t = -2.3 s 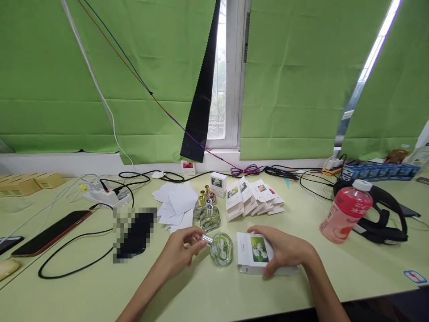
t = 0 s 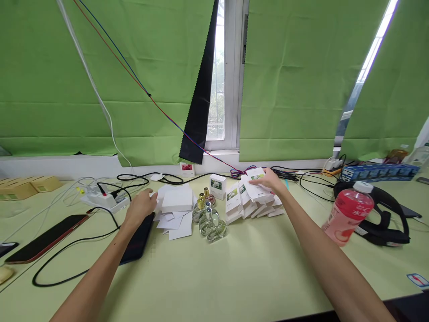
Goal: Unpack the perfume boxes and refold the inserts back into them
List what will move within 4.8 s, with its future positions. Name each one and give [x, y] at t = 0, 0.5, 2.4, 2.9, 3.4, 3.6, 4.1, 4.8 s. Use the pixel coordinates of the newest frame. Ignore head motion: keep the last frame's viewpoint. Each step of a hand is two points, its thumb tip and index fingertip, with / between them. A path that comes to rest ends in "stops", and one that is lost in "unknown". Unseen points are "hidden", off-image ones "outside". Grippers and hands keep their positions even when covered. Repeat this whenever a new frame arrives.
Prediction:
white perfume box with light green flower picture: [257, 186] [254, 199] [263, 205] [253, 220] stops
white perfume box with dark green flower picture: [218, 186] [218, 185] [236, 214] [248, 243] [243, 262] [229, 268] [210, 272] [210, 271]
pile of white perfume boxes: [253, 204] [245, 205] [262, 194] [251, 191] [243, 191] [248, 192] stops
left hand: [158, 193]/[156, 195] [214, 184]/[220, 175] [239, 204]/[237, 201] [248, 227]/[245, 226] [233, 246]/[227, 239] [216, 254]/[213, 251] [201, 263]/[191, 264] [179, 258]/[183, 261]
right hand: [249, 182]/[260, 173] [248, 201]/[255, 195] [251, 189]/[248, 192] [236, 188]/[239, 183] [240, 186]/[246, 197] [235, 246]/[254, 252] [228, 268]/[250, 272] [220, 256]/[223, 250]

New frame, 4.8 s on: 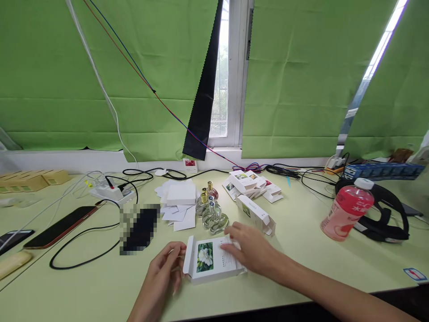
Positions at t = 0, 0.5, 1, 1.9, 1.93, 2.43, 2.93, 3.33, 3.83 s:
white perfume box with light green flower picture: [255, 214] [255, 214] [255, 214] [255, 214] [255, 214] [255, 214] [260, 217] [261, 194] [247, 166]
white perfume box with dark green flower picture: [213, 258] [210, 264] [219, 264] [249, 266] [251, 267] [264, 264] [272, 201] [277, 166] hidden
round pale green perfume bottle: hidden hidden hidden [203, 248] [204, 246] [222, 232] stops
left hand: [184, 246]/[187, 249] [195, 275]/[201, 268] [203, 269]/[201, 271] [203, 233]/[208, 233] [205, 233]/[211, 233] [219, 226]/[230, 222] [245, 211]/[256, 208] [255, 194]/[254, 198] [244, 157]/[245, 159]
right hand: [222, 245]/[225, 241] [208, 292]/[213, 251] [225, 293]/[223, 250] [248, 295]/[247, 248] [250, 296]/[247, 248] [262, 287]/[257, 243] unknown

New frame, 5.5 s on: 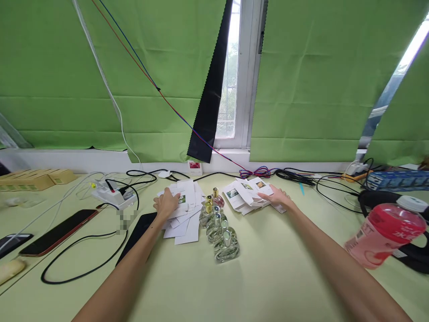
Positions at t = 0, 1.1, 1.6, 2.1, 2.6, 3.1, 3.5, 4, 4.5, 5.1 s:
white perfume box with light green flower picture: [179, 200] [201, 187] [206, 184] stops
white perfume box with dark green flower picture: [257, 190] [238, 183] [237, 180] [242, 184] stops
white folded cardboard insert: [187, 191] [210, 186] [214, 183] stops
round pale green perfume bottle: [219, 232] [219, 232] [219, 232] [219, 232] [219, 232] [219, 232] [219, 232] [223, 234] [226, 231] [225, 240]
round pale green perfume bottle: [227, 249] [227, 249] [227, 249] [227, 249] [224, 246] [227, 244] [229, 245] [241, 236] [246, 218] [250, 217]
pile of white perfume boxes: [251, 199] [241, 194] [242, 193] [251, 200] stops
pile of flat white inserts: [183, 224] [183, 224] [183, 224] [189, 218] [187, 214] [192, 209] [186, 216] stops
left hand: [178, 193]/[171, 192] [203, 188]/[205, 185] [206, 176]/[207, 176] [193, 211]/[177, 196] [193, 218]/[181, 194] [206, 212]/[205, 193] [208, 208]/[207, 198] [220, 230]/[218, 217] [226, 230]/[225, 222] [225, 239]/[227, 240]
right hand: [259, 193]/[270, 185] [248, 189]/[249, 186] [258, 175]/[253, 176] [247, 183]/[243, 180] [216, 251]/[216, 209] [225, 260]/[229, 219] [230, 257]/[228, 230] [243, 248]/[240, 222] [247, 227]/[246, 207] [220, 227]/[225, 228]

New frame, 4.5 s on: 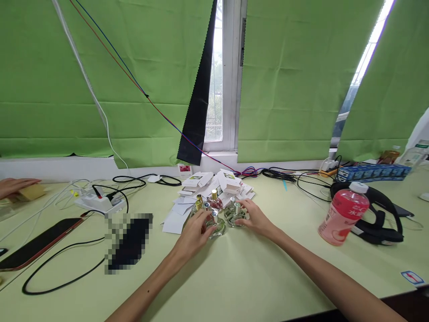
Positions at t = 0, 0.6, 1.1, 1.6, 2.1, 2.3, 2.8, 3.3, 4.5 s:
round pale green perfume bottle: [216, 226] [215, 234] stops
left hand: [215, 225]/[215, 219] [215, 234]/[216, 235] [217, 231]/[218, 230] [216, 232]/[217, 225] [216, 233]/[217, 227] [216, 233]/[218, 232] [211, 227]/[211, 220] [209, 221]/[207, 217] [208, 221]/[210, 216]
right hand: [235, 222]/[234, 204] [210, 222]/[214, 223] [214, 223]/[214, 226] [215, 206]/[218, 207] [211, 209]/[216, 219] [209, 221]/[216, 226] [213, 202]/[213, 205] [203, 211]/[206, 211] [210, 217]/[209, 217]

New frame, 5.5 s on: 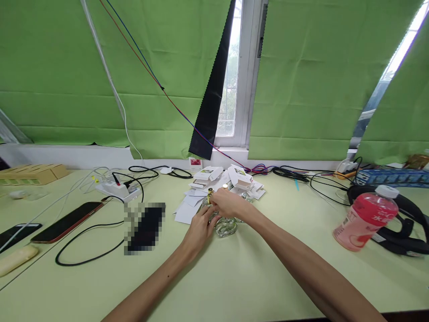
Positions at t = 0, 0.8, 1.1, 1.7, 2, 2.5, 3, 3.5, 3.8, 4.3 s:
left hand: [219, 214]/[221, 211] [218, 216]/[219, 211] [211, 213]/[215, 210] [210, 209]/[212, 201] [210, 210]/[213, 207] [209, 210]/[212, 204] [203, 199]/[205, 199] [207, 203]/[210, 197] stops
right hand: [218, 208]/[218, 209] [226, 196]/[227, 195] [220, 193]/[222, 192] [209, 198]/[211, 197] [209, 195]/[210, 196] [226, 202]/[227, 199] [206, 191]/[211, 190] [207, 190]/[209, 189] [222, 193]/[221, 191] [207, 195]/[209, 195]

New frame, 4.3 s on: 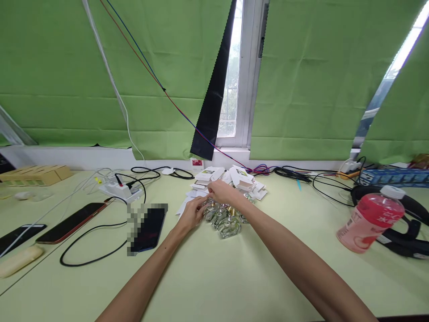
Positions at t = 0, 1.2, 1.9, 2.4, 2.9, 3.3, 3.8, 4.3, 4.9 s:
left hand: [209, 204]/[213, 199] [226, 196]/[224, 188] [230, 201]/[223, 199] [230, 201]/[224, 199] [229, 201]/[222, 199] [229, 202]/[222, 199] [239, 202]/[236, 201] [254, 208]/[255, 208] [242, 189]/[245, 192]
right hand: [209, 196]/[211, 195] [223, 189]/[226, 186] [226, 184]/[225, 182] [228, 190]/[228, 187] [225, 184]/[226, 182] [228, 195]/[227, 190] [246, 203]/[251, 201] [251, 216]/[252, 211] [247, 217]/[252, 219]

